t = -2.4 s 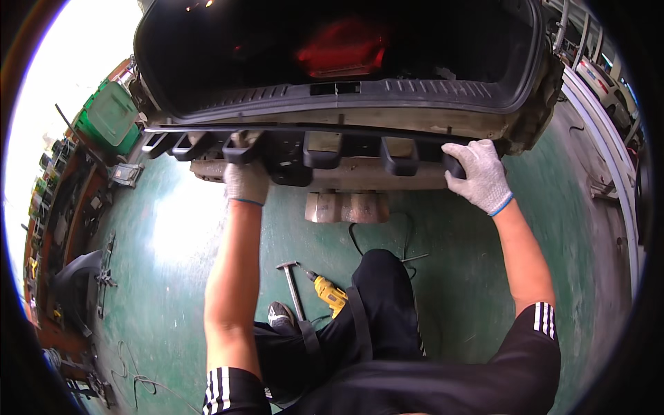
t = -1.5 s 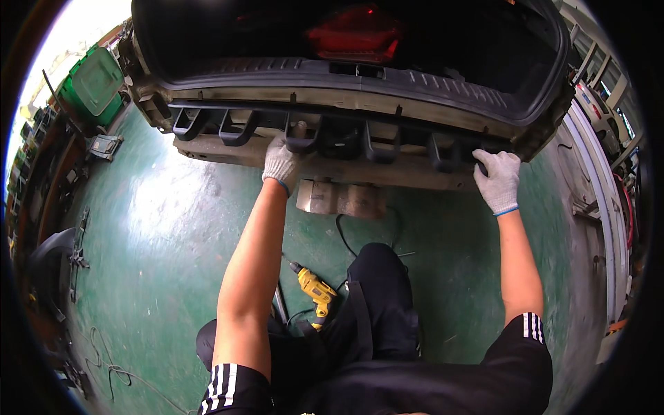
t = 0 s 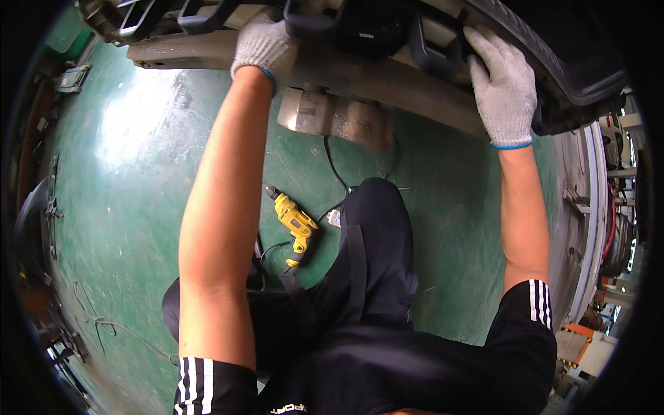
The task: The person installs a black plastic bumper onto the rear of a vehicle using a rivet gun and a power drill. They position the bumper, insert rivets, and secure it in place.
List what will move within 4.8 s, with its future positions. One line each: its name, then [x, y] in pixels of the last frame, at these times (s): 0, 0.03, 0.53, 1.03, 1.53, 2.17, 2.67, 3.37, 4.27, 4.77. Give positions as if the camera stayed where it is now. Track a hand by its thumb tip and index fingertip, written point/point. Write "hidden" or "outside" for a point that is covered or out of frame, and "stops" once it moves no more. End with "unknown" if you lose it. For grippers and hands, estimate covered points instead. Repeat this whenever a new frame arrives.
black plastic bumper bracket: [365, 21] [369, 24] [366, 43] [396, 20] [390, 20] [375, 25] [358, 12] hidden hidden [333, 175]
left hand: [304, 17]/[291, 15] [301, 21]/[287, 17] [297, 24]/[290, 22] [325, 7]/[300, 14] [330, 12]/[301, 24] [317, 20]/[302, 26] [313, 3]/outside unknown
right hand: [477, 57]/[469, 27] [478, 58]/[469, 27] [486, 65]/[474, 34] [490, 66]/[475, 31] [480, 65]/[473, 33] [471, 57]/[469, 33] [467, 48]/[457, 32] [445, 138]/[441, 124] [304, 129]/[295, 108] [286, 195]/[282, 180]

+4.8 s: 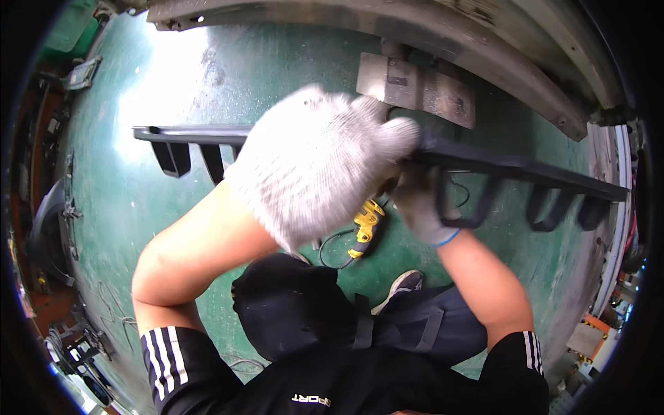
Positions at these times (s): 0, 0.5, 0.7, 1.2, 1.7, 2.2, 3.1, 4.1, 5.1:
black plastic bumper bracket: [420, 156] [326, 197] stops
red-handled lever rivet gun: [263, 266] [263, 266] [263, 266] [264, 270] [245, 262] [228, 245] [253, 240] [261, 233] [328, 186]
small silver blind rivet: hidden hidden hidden [247, 247] [226, 232] [196, 210] [214, 207] hidden [300, 121]
left hand: [382, 166]/[386, 142] [264, 180]/[264, 170] [227, 245]/[225, 246] [254, 248]/[250, 253] [220, 239]/[217, 230] [198, 220]/[197, 203] [217, 214]/[213, 196] [279, 249]/[264, 200] [288, 211]/[280, 210]
right hand: [377, 181]/[368, 162] [332, 222]/[333, 215] [305, 251]/[308, 246] [261, 269]/[277, 255] [253, 262]/[251, 251] [232, 248]/[232, 226] [253, 243]/[251, 217] [280, 249]/[271, 225] [365, 196]/[358, 159]

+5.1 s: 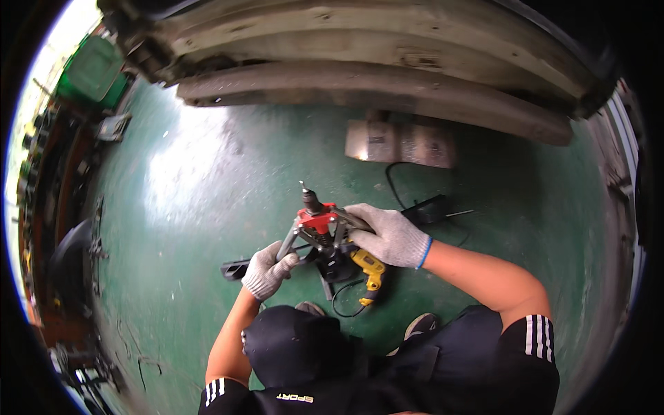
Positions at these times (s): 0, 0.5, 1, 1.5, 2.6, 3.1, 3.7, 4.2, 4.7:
black plastic bumper bracket: [337, 261] [337, 261] [329, 252] [297, 207] [457, 53] [425, 30] [428, 40] [416, 43] [434, 35]
red-handled lever rivet gun: [322, 230] [409, 207] [444, 227] [446, 255] [435, 257] [427, 259] [452, 195] [434, 123] [469, 152]
small silver blind rivet: [303, 185] [425, 145] [432, 187] [425, 217] [408, 236] [400, 239] [454, 126] [445, 45] [487, 85]
left hand: [297, 256]/[293, 258] [334, 221]/[340, 211] [301, 252]/[304, 245] [218, 177]/[226, 149] [405, 75]/[422, 62] [391, 54]/[396, 30] [396, 36]/[408, 5] [394, 36]/[407, 6] [382, 34]/outside
right hand: [354, 237]/[347, 210] [405, 207]/[413, 175] [443, 236]/[445, 209] [444, 268]/[437, 232] [433, 276]/[422, 244] [429, 278]/[420, 247] [445, 193]/[444, 159] [433, 92]/[425, 90] [481, 135]/[454, 109]

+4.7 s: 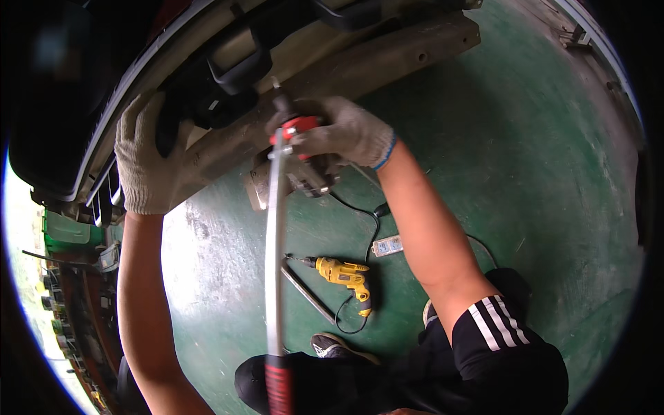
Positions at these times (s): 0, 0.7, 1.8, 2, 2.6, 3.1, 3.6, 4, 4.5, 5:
red-handled lever rivet gun: [303, 166] [296, 106] [326, 23] [323, 39] [343, 34] [320, 38] [324, 53] [317, 68] [316, 46] [316, 47]
small silver blind rivet: [276, 83] [294, 21] hidden hidden hidden hidden hidden hidden hidden hidden
right hand: [286, 149]/[272, 130] [290, 57]/[279, 72] [289, 45]/[302, 93] [286, 47]/[304, 94] [478, 189]/[437, 166] [489, 198]/[461, 151] [480, 237]/[437, 205] [472, 239]/[440, 225] [498, 162]/[469, 123] [507, 183]/[479, 137]

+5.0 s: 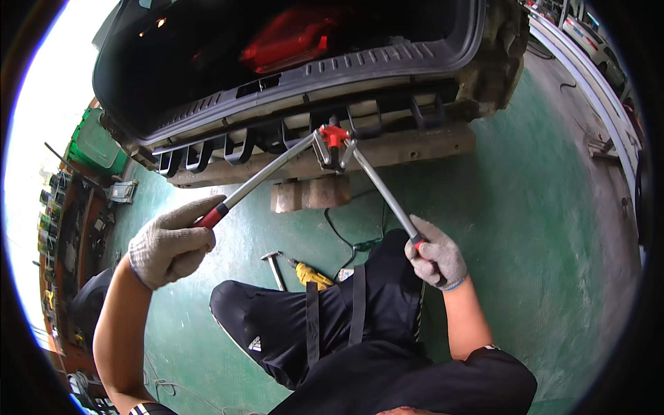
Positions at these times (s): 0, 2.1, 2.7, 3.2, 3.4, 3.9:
black plastic bumper bracket: [268, 133] [275, 187] [257, 210] [258, 215] [263, 214] [283, 174]
red-handled lever rivet gun: [332, 154] [417, 241] [448, 262] hidden hidden hidden
left hand: [206, 239]/[219, 201] [300, 188]/[293, 176] [302, 198]/[293, 169] [302, 201]/[301, 184] [305, 201]/[303, 187] [317, 189]/[316, 180]
right hand: [426, 250]/[417, 217] [458, 328]/[460, 287] [467, 314]/[472, 291] [436, 335]/[436, 329] [433, 337]/[430, 337] [437, 235]/[444, 219]

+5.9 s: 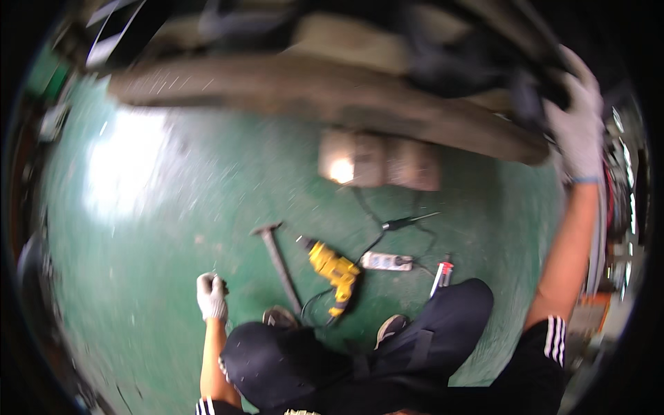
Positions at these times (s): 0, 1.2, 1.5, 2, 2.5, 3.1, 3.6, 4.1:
black plastic bumper bracket: [342, 10] [460, 59] [493, 81] [474, 43] [467, 43] [480, 48] [484, 45] [471, 44]
small silver blind rivet: [215, 270] [483, 94] [480, 65] [478, 62] hidden hidden hidden hidden
left hand: [218, 276]/[216, 278] [474, 76]/[472, 79] [469, 59]/[475, 67] [467, 64]/[476, 74] [444, 55]/[456, 68] [420, 44]/[433, 56] [448, 56]/[421, 67] [449, 57]/[423, 70]

